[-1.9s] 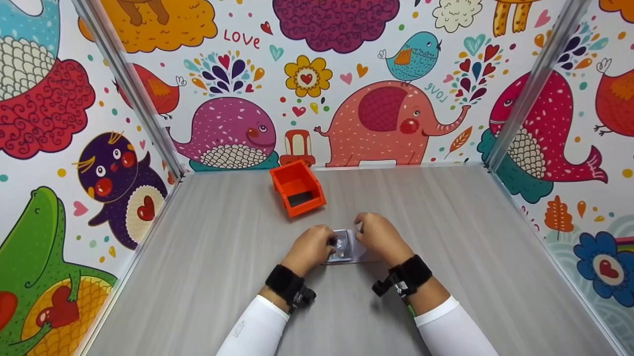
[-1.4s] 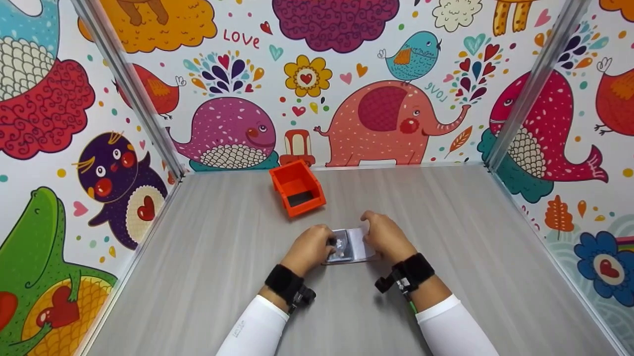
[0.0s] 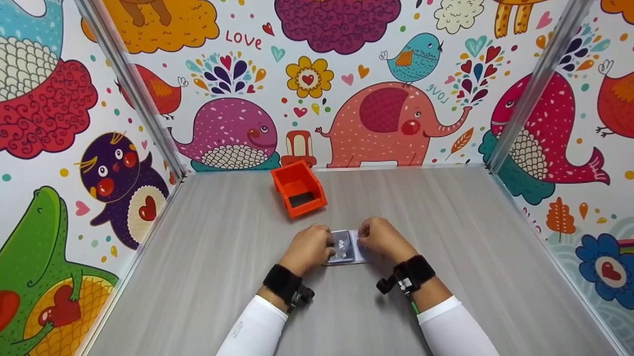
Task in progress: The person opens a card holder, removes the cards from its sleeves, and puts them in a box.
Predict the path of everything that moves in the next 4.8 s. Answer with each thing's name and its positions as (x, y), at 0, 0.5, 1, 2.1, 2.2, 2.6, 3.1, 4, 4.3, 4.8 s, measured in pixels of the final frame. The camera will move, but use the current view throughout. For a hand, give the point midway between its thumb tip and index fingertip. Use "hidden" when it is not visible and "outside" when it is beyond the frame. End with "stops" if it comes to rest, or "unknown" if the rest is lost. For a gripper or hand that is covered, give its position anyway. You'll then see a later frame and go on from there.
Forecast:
black VIP card: (342, 245) (342, 245) (344, 244) (345, 242) (345, 242) (349, 241) (361, 233) (346, 221) stops
left hand: (334, 255) (337, 255) (336, 256) (336, 257) (336, 256) (338, 257) (338, 256) (335, 223) stops
right hand: (360, 244) (354, 240) (350, 240) (350, 242) (350, 243) (355, 242) (366, 232) (353, 224) (350, 226) (348, 227)

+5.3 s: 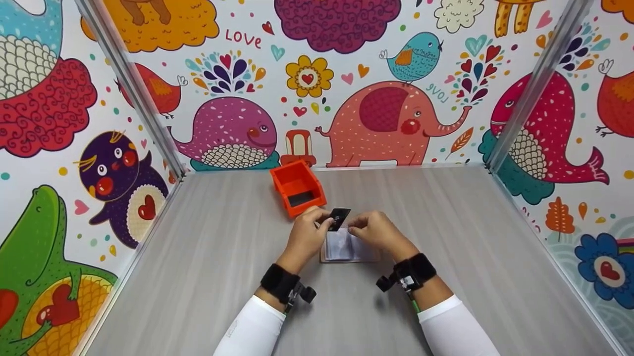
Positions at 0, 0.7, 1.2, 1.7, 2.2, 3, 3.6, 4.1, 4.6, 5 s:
black VIP card: (338, 219) (320, 204) (312, 194) hidden hidden hidden (300, 198) stops
left hand: (332, 222) (315, 211) (307, 202) (308, 203) (309, 204) (314, 207) (331, 227) (334, 242) stops
right hand: (348, 234) (362, 251) stops

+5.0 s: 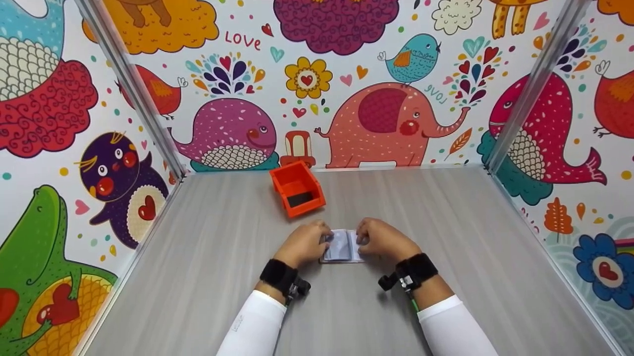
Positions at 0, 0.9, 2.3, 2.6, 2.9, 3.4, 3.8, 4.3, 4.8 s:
right hand: (359, 253) (359, 254) (343, 246) (343, 254) (349, 250) (359, 232) (365, 237) (359, 240) (354, 244)

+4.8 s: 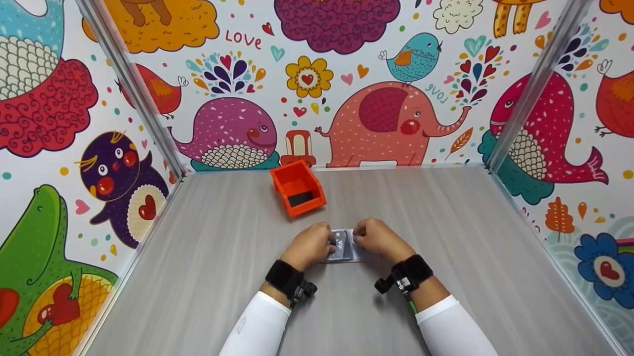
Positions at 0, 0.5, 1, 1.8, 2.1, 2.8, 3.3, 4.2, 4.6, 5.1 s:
black VIP card: (341, 244) (341, 244) (343, 243) (343, 240) (347, 239) (354, 223) (346, 219) (343, 218) (337, 215) (329, 207)
left hand: (333, 254) (332, 255) (335, 254) (336, 255) (335, 257) (335, 250) (335, 223) (336, 222) (332, 219) (324, 213)
right hand: (355, 244) (351, 238) (351, 240) (346, 242) (351, 242) (359, 226) (352, 224) (348, 229) (348, 237) (356, 252)

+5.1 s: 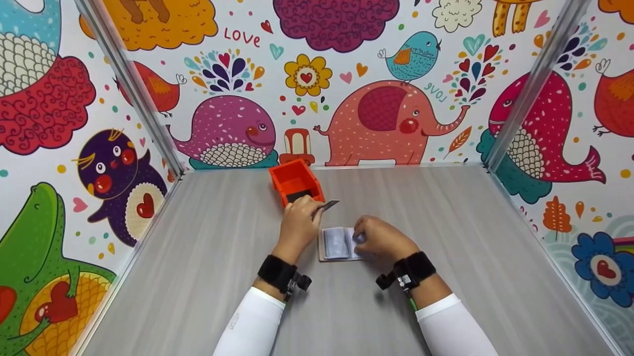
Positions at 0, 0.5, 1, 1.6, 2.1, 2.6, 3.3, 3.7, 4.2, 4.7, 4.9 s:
black VIP card: (328, 206) (317, 196) (311, 194) hidden hidden hidden (299, 197) stops
left hand: (323, 212) (310, 203) (302, 200) (307, 202) (305, 203) (310, 206) (325, 232) (330, 236) (327, 245) (328, 250) (330, 250)

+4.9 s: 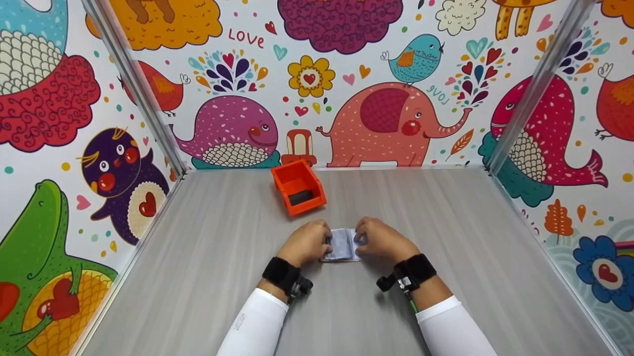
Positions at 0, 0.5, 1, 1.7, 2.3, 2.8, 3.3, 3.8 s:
right hand: (356, 252) (358, 243) (342, 250) (358, 236) (372, 240) (363, 242) (352, 243) (351, 243)

